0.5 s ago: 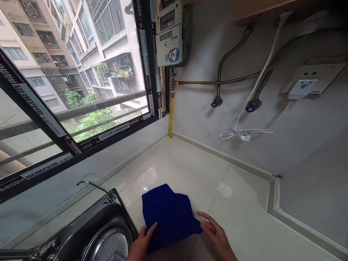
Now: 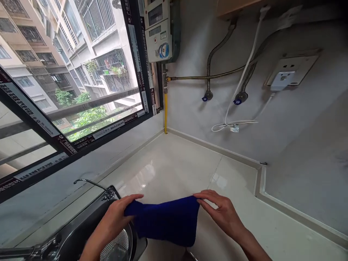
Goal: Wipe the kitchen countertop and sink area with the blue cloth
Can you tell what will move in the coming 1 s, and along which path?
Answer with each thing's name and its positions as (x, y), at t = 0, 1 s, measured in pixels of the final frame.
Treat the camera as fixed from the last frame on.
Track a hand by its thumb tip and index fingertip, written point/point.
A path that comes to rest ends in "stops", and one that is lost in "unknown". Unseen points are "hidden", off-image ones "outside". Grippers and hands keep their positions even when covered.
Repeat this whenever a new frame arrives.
blue cloth: (166, 219) (164, 200)
left hand: (131, 214)/(142, 196) (138, 216)/(145, 211)
right hand: (198, 202)/(192, 197) (190, 204)/(185, 204)

